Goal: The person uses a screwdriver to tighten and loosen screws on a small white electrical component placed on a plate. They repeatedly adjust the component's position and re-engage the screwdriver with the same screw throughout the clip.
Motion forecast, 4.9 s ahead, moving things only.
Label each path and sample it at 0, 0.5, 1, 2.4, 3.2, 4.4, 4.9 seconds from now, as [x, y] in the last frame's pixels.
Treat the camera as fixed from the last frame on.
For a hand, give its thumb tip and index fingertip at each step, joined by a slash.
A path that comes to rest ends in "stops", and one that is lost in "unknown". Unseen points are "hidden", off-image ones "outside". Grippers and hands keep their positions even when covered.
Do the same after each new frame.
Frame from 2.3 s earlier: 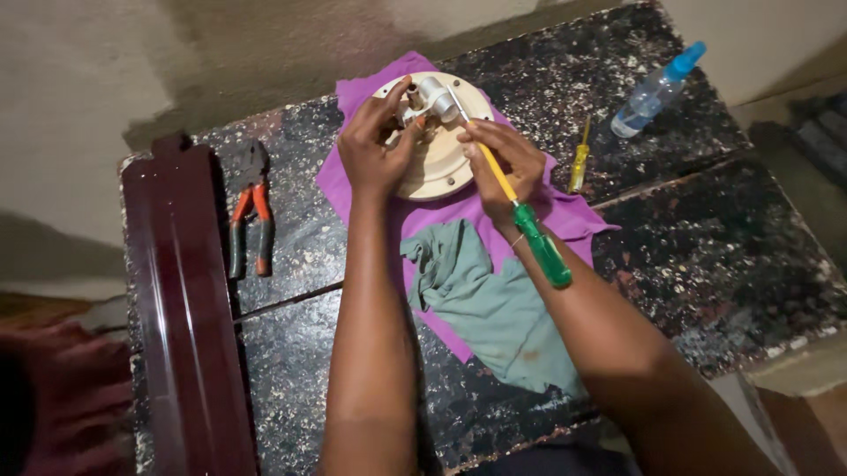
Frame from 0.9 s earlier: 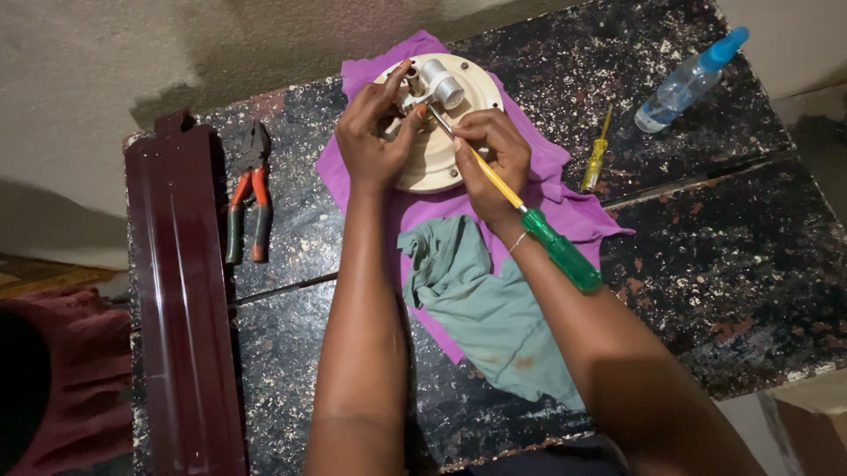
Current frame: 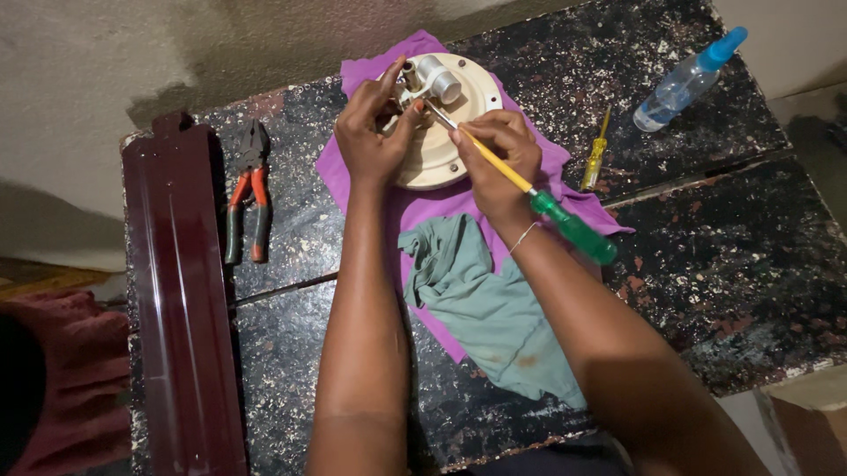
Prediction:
green-handled screwdriver with yellow shaft: [524, 188] [529, 201] [524, 197] [506, 210] [508, 209] [519, 197] [513, 193]

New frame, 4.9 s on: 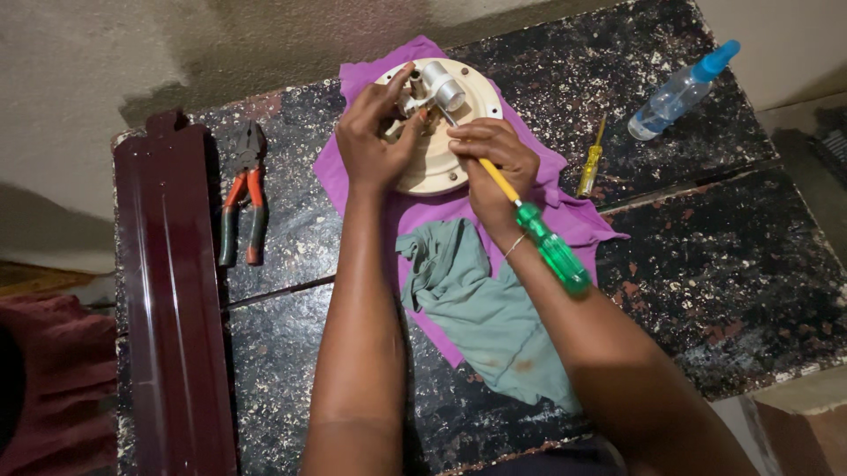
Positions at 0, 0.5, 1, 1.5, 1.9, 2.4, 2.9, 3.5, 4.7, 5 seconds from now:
green-handled screwdriver with yellow shaft: [513, 200] [537, 201] [510, 199] [502, 200] [513, 204] [498, 205] [510, 218] [523, 207] stops
left hand: [421, 114]/[411, 64] [428, 120]/[412, 72] [431, 120]/[408, 85] [439, 112]/[411, 81] [438, 111]/[409, 80] [435, 117]/[410, 89] [428, 118]/[410, 82] [421, 118]/[413, 90] stops
right hand: [453, 140]/[449, 138] [516, 124]/[493, 118] [475, 122]/[470, 123] [455, 121]/[457, 114] [478, 124]/[462, 105] [457, 128]/[463, 113] [477, 145]/[471, 123] [468, 128]/[464, 138] [470, 131]/[466, 143] [472, 136]/[469, 138]

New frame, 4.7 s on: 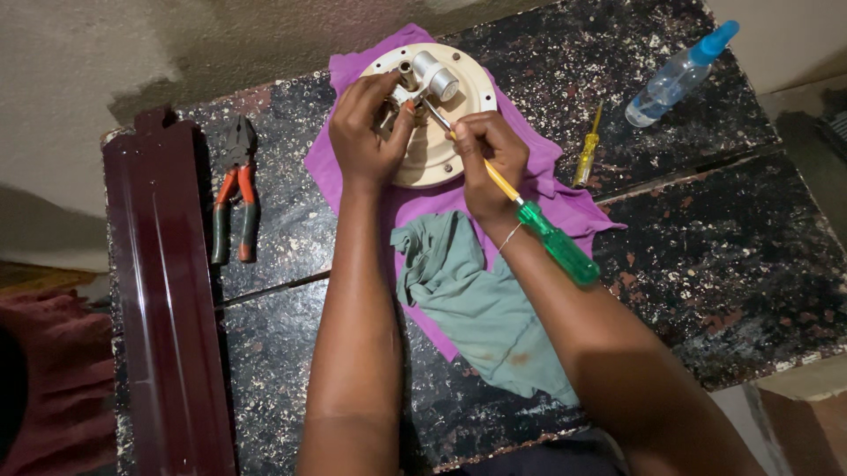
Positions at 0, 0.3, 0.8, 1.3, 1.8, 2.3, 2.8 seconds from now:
green-handled screwdriver with yellow shaft: [513, 197] [514, 194] [508, 191] [505, 191] [516, 183] [527, 168] [525, 170]
right hand: [458, 122]/[455, 134] [461, 127]/[458, 129] [451, 123]/[452, 121] [438, 124]/[440, 109] [448, 120]/[447, 106] [454, 126]/[458, 118] [447, 118]/[451, 107]

